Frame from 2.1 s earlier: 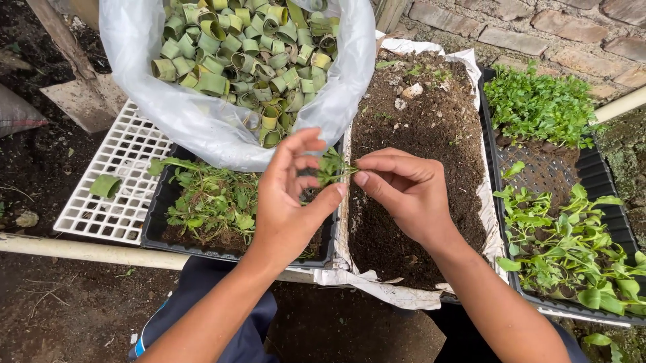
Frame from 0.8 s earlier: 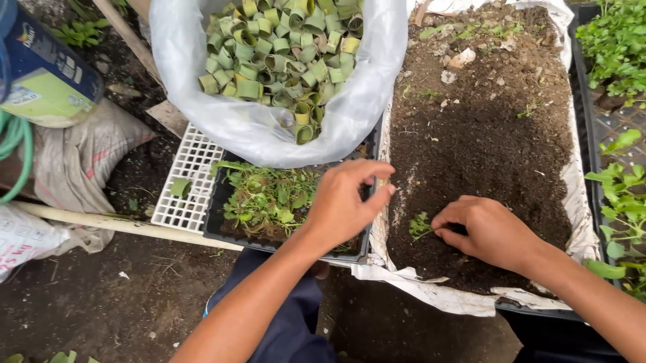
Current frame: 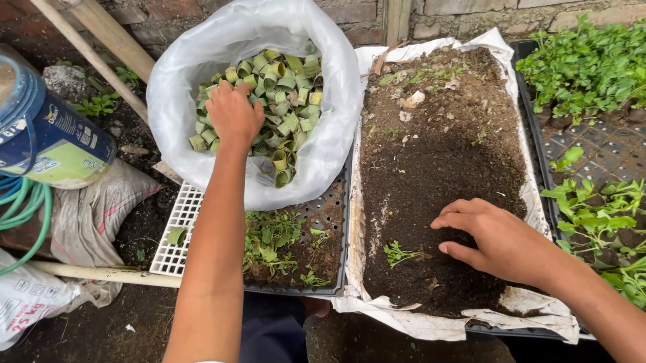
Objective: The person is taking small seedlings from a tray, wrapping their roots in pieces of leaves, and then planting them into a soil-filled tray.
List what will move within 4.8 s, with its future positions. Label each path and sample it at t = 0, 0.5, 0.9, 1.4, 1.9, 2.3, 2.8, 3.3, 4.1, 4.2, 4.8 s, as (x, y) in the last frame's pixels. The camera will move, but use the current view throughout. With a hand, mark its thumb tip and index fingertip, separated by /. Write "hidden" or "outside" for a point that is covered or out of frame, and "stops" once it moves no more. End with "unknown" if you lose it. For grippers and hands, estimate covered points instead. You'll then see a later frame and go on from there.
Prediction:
small leafy celery seedling bunch: (399, 254) (399, 254) (399, 254) (410, 223) (468, 187) (453, 195) (440, 205) (426, 216) (404, 210) (408, 206) (418, 210)
rolled banana leaf ring: hidden hidden hidden hidden (400, 205) (424, 230) (419, 230) (415, 229) (415, 229) (415, 229) hidden
left hand: (256, 103)/(248, 95) (259, 109)/(256, 104) (260, 122)/(257, 110) (261, 137)/(257, 125) (395, 216)/(404, 182) (417, 233)/(417, 203) (426, 235)/(443, 218) (420, 216)/(425, 216) (411, 214)/(415, 194) (402, 194)/(395, 180) (424, 217)/(429, 221)
right hand: (442, 249)/(433, 229) (421, 253)/(416, 239) (415, 247)/(419, 251) (431, 228)/(425, 228) (489, 198)/(482, 193) (474, 206)/(467, 200) (430, 235)/(422, 231) (429, 226)/(422, 208) (417, 225)/(411, 223) (423, 221)/(418, 219) (420, 231)/(419, 235)

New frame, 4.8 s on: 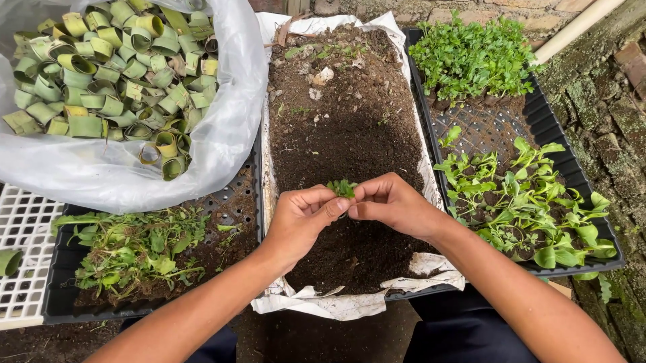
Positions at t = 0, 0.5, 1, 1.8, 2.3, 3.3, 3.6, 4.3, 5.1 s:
small leafy celery seedling bunch: (342, 190) (345, 197) (327, 188) stops
left hand: (349, 197)/(353, 200) (358, 214)/(359, 210) (326, 195)/(324, 198) (327, 198)/(326, 198) (327, 196)/(325, 196) stops
right hand: (344, 211)/(343, 215) (350, 220)/(347, 231) (341, 219)/(341, 198) (383, 208)/(388, 195) (344, 246)/(336, 230) (359, 216)/(343, 205) (366, 212)/(345, 198) (331, 256)/(330, 234) (348, 208)/(341, 189)

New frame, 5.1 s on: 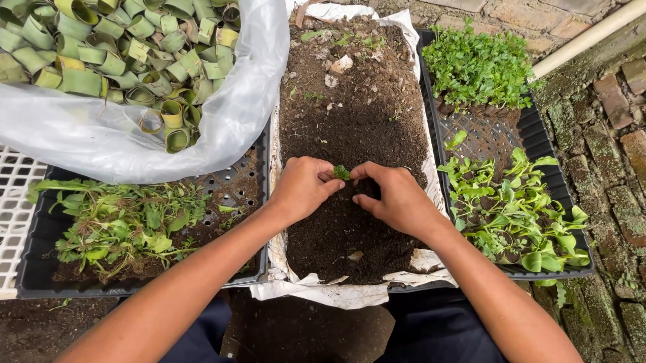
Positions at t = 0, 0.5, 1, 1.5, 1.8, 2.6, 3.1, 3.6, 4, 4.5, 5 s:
small leafy celery seedling bunch: (341, 173) (342, 174) (341, 176) (340, 175) (342, 176) (339, 178) (330, 173) (326, 178) (414, 143) (464, 141) (460, 141)
rolled banana leaf ring: (343, 193) (343, 193) (343, 193) (343, 193) (346, 193) (354, 195) (347, 200) (344, 202) (427, 161) hidden hidden
left hand: (337, 182)/(335, 182) (338, 183)/(338, 180) (335, 183)/(335, 181) (337, 184)/(336, 183) (343, 188)/(341, 181) (351, 198)/(338, 165) (341, 195)/(334, 172) (336, 193)/(326, 169) (343, 200)/(336, 164) (343, 216)/(342, 189) (366, 214)/(366, 189)
right hand: (358, 200)/(352, 179) (362, 200)/(353, 187) (368, 211)/(348, 195) (359, 204)/(350, 179) (350, 206)/(348, 184) (346, 205)/(347, 182) (336, 207)/(338, 184) (342, 215)/(340, 183) (413, 161)/(413, 142) (474, 160)/(470, 139) (481, 161)/(467, 139)

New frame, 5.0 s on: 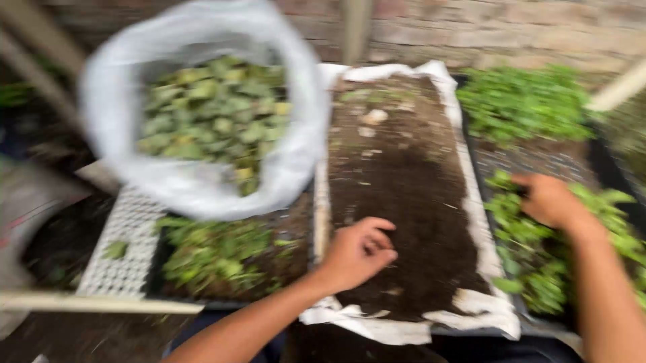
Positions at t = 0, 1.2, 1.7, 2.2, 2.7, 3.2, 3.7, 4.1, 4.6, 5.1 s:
tangled clump of green seedlings: hidden hidden (180, 256) (180, 256) (172, 253) (223, 237) (290, 232) stops
round-leaved seedling: hidden hidden hidden hidden hidden hidden hidden (152, 225) (183, 218) (265, 269)
left hand: (392, 254)/(393, 231) (348, 229)/(338, 237) (169, 233)/(163, 230) (170, 249)/(172, 229) (142, 243)/(165, 240) (207, 223)/(222, 217) (160, 261)/(164, 247) (131, 222)/(132, 217) (161, 210)/(165, 203) (165, 222)/(173, 215)
right hand: (528, 204)/(511, 182) (392, 239)/(407, 247) (411, 245)/(420, 247) (409, 251)/(411, 246) (412, 248)/(411, 242) (408, 247)/(408, 244) (411, 243)/(411, 240) (408, 248)/(407, 242) (405, 257)/(403, 251) (406, 256)/(404, 251)

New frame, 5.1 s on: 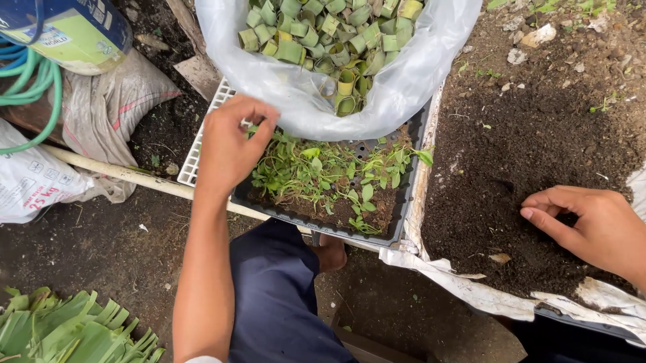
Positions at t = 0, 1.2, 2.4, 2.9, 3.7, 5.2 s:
thin-stemmed celery seedling bunch: hidden hidden (505, 219) (498, 216) (502, 217) (493, 193)
left hand: (276, 126)/(282, 120) (247, 147)/(249, 147) (249, 164)/(265, 153) (234, 153)/(242, 149) (338, 119)/(339, 117) (467, 212)/(479, 163)
right hand: (528, 216)/(525, 210) (536, 215)/(530, 210) (525, 214)/(515, 198) (527, 218)/(518, 205) (521, 207)/(512, 197) (520, 192)/(515, 183)

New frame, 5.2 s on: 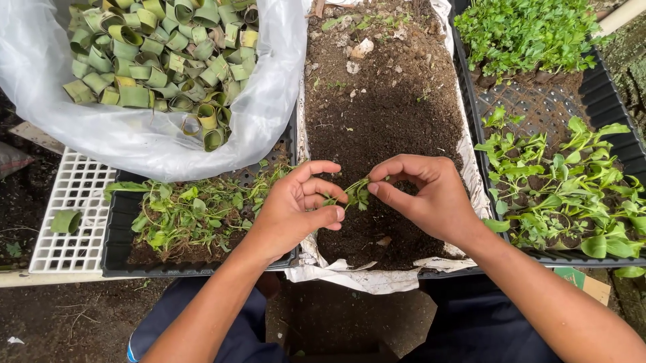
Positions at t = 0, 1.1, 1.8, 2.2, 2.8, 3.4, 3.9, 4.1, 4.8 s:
thin-stemmed celery seedling bunch: (356, 193) (368, 177) (369, 211) (369, 211) (369, 211) (369, 211) (367, 213) (396, 178) (398, 166)
rolled banana leaf ring: hidden hidden hidden hidden hidden (216, 62) (341, 182) (348, 190) (388, 176)
left hand: (340, 215)/(340, 169) (362, 181)/(371, 179) (299, 146)/(297, 154) (117, 73)/(130, 58) (108, 42)/(109, 27) (210, 58)/(200, 51) (335, 181)/(333, 176) (344, 188)/(342, 187) (381, 163)/(386, 135)
right hand: (375, 186)/(368, 179) (382, 189)/(381, 183) (397, 187)/(391, 178) (402, 183)/(402, 178) (416, 191)/(410, 185) (406, 183)/(400, 173) (394, 204)/(389, 199) (420, 177)/(415, 175) (417, 170)/(408, 167)

